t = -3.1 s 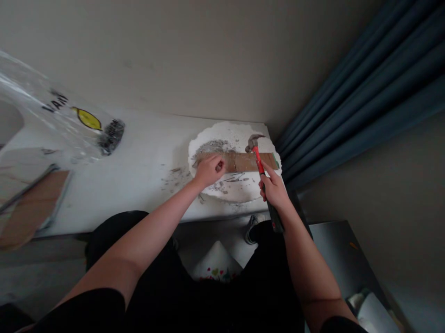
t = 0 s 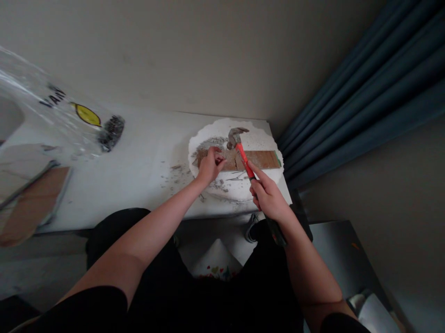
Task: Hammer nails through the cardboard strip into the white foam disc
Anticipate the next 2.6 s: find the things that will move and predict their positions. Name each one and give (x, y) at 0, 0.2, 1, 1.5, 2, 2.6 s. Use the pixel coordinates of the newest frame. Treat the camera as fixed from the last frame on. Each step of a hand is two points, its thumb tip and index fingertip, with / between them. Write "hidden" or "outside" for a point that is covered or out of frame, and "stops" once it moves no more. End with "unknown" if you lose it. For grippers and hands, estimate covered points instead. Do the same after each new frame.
left hand: (226, 162)/(222, 152) (225, 162)/(221, 152) (221, 158)/(215, 147) (216, 158)/(216, 149) (225, 163)/(226, 160) (228, 171)/(232, 167)

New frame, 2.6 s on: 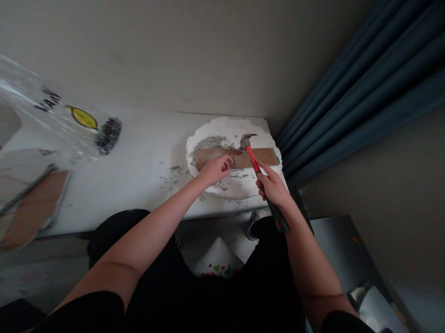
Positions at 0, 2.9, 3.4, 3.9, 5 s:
claw hammer with red and black handle: (260, 177) hidden hidden hidden (251, 181)
thin metal nail: (232, 164) (223, 158) (223, 159) hidden hidden
left hand: (227, 169)/(231, 165) (224, 161)/(223, 149) (225, 161)/(224, 150) (223, 161)/(218, 145) (222, 163)/(225, 157)

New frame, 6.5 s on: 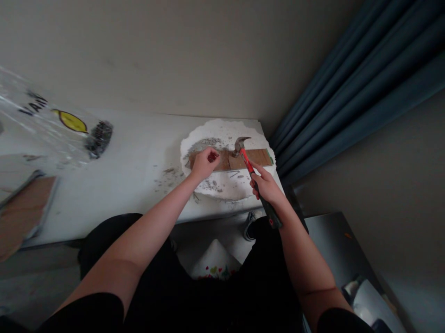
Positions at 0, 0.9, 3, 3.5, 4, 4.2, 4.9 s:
claw hammer with red and black handle: (254, 178) (254, 178) hidden (246, 183) (245, 184) (245, 184) (265, 178)
left hand: (219, 158)/(218, 156) (222, 161)/(221, 160) (216, 163)/(216, 148) (215, 162)/(217, 154) (214, 162)/(215, 152) (212, 161)/(213, 151) (234, 177)/(232, 177)

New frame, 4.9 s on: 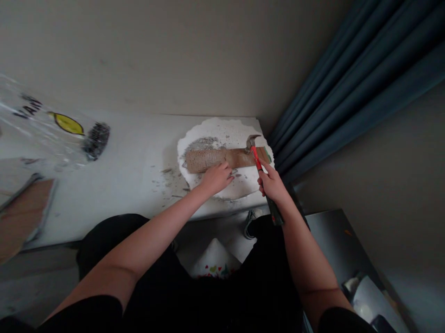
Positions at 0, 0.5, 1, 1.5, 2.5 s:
claw hammer with red and black handle: (263, 177) (264, 178) (258, 166) (253, 171) (255, 170)
thin metal nail: hidden hidden (208, 151) (219, 156) (219, 158)
left hand: (232, 176)/(230, 176) (228, 176)/(229, 175) (209, 152)/(209, 152) (221, 159)/(220, 160) (219, 160)/(220, 160)
right hand: (259, 172)/(257, 159) (262, 172)/(258, 158) (256, 162)/(252, 152) (250, 168)/(247, 157) (250, 167)/(246, 157)

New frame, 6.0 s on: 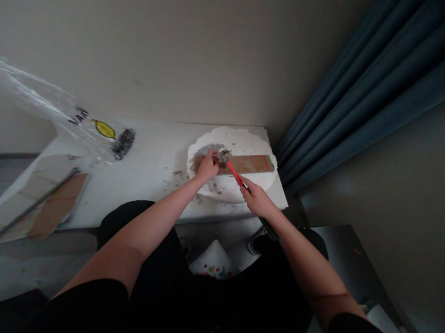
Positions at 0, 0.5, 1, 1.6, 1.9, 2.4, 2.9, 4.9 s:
claw hammer with red and black handle: (246, 190) (270, 174) (264, 173) (264, 175) (264, 175) (264, 174) (265, 172) (253, 182)
left hand: (217, 164)/(220, 154) (237, 179)/(236, 180) (237, 181)/(237, 182) (224, 162)/(226, 160) (227, 162)/(228, 161) (228, 163)/(229, 162) (227, 166)/(227, 157) (227, 167)/(226, 157)
right hand: (241, 188)/(236, 175) (266, 167)/(264, 156) (260, 167)/(258, 159) (260, 169)/(258, 159) (260, 169)/(258, 160) (260, 169)/(258, 159) (260, 169)/(258, 156) (247, 181)/(245, 166)

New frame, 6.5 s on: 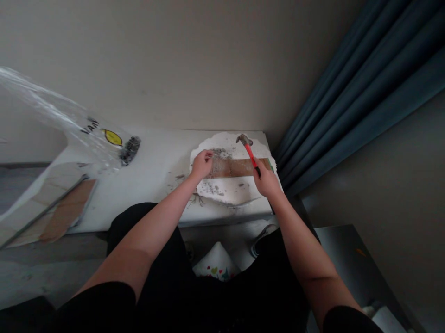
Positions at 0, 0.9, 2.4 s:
left hand: (209, 160)/(214, 155) (193, 186)/(186, 177) unknown
right hand: (255, 172)/(254, 158) (245, 174)/(251, 170) unknown

